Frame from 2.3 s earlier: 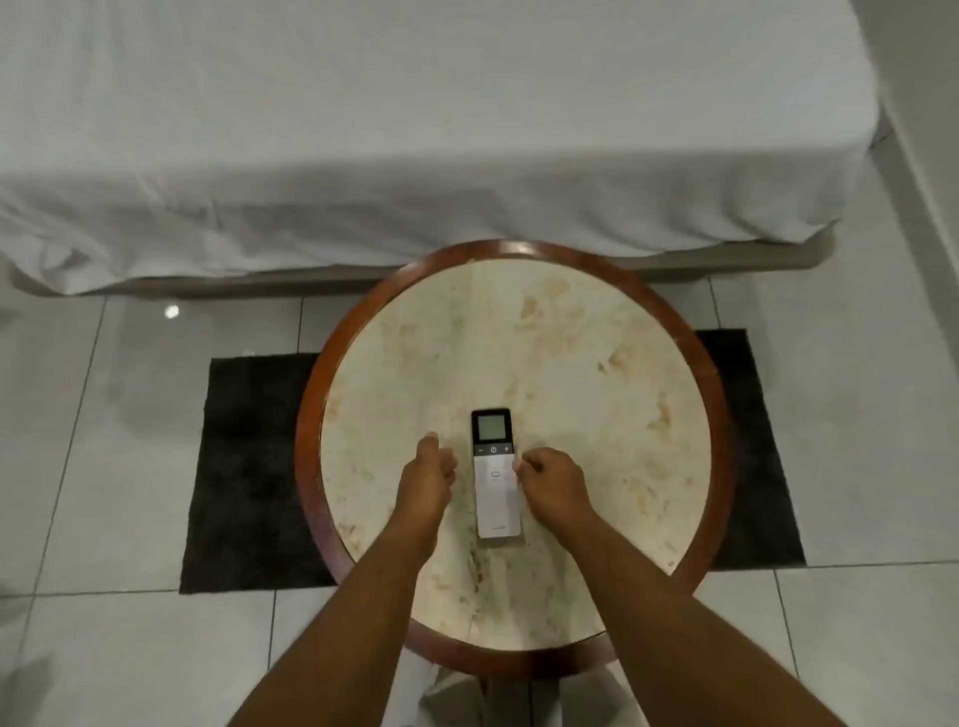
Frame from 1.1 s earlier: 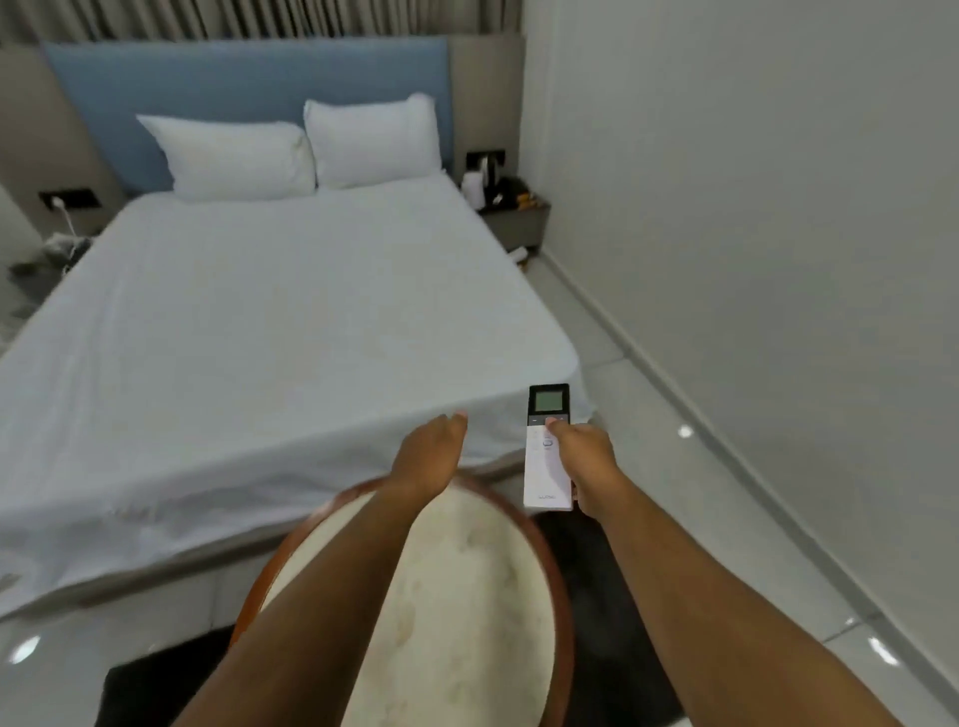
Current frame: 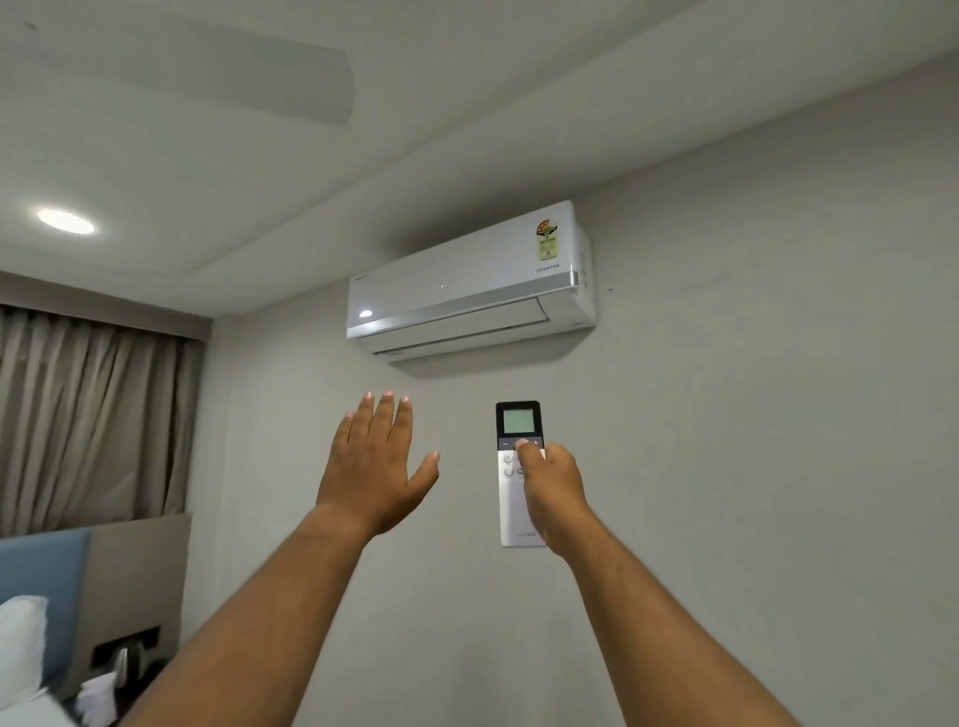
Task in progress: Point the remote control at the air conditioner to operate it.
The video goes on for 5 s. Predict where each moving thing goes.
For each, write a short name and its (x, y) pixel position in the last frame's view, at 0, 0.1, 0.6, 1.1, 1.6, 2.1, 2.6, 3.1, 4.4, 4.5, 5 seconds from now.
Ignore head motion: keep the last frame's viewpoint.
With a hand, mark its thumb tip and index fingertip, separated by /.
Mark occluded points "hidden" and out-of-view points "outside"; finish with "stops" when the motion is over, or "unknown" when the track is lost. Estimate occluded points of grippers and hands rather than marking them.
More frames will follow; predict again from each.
white remote control with black top: (521, 474) (527, 467) (537, 455) (522, 449) (519, 454) (511, 459) (511, 463) (503, 460) (504, 439) stops
left hand: (432, 451)/(401, 395) (436, 451)/(403, 394) (455, 456)/(411, 392) (450, 452)/(398, 381) (442, 452)/(390, 380) (441, 456)/(391, 382) (443, 462)/(390, 387) (436, 462)/(383, 388) (432, 458)/(377, 381) stops
right hand: (526, 444)/(525, 465) (529, 438)/(528, 459) (538, 425)/(533, 444) (521, 417)/(517, 439) (522, 419)/(513, 436) (510, 429)/(503, 441) (511, 455)/(502, 446) (500, 451)/(495, 440) (499, 429)/(492, 421) stops

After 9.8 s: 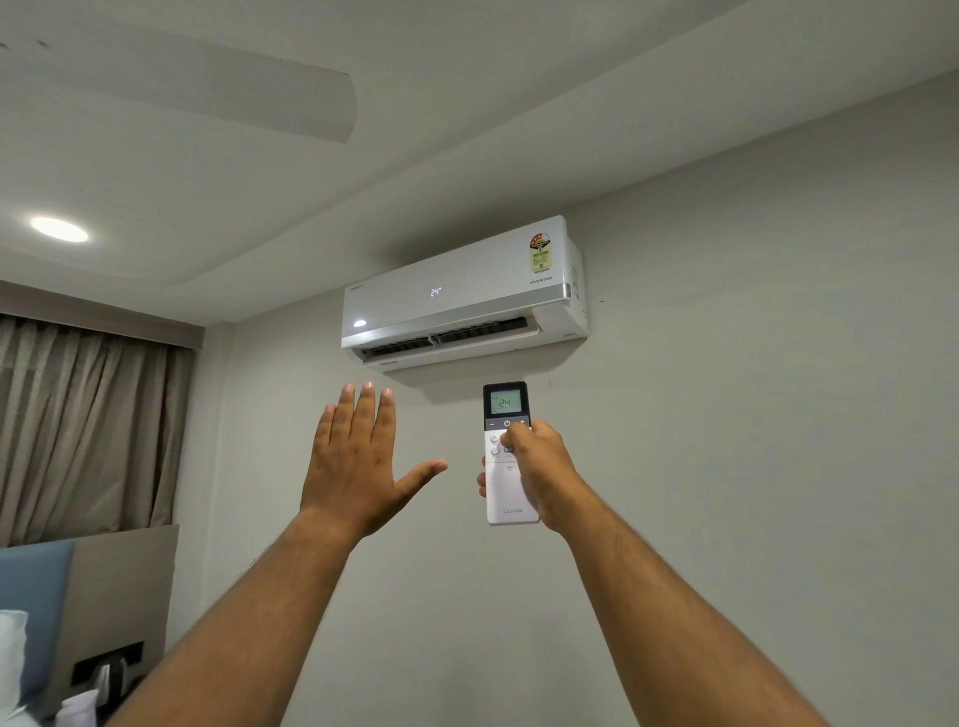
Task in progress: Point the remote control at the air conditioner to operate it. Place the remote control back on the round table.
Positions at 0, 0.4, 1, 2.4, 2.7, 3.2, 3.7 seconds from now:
white remote control with black top: (509, 453) (505, 456) (496, 461) (134, 584) outside outside hidden
left hand: (439, 461)/(380, 390) (435, 459)/(376, 389) (421, 469)/(363, 398) (89, 569)/(106, 567) outside unknown
right hand: (508, 441)/(503, 437) (503, 445)/(499, 441) (506, 452)/(488, 449) (159, 570)/(123, 578) outside outside unknown

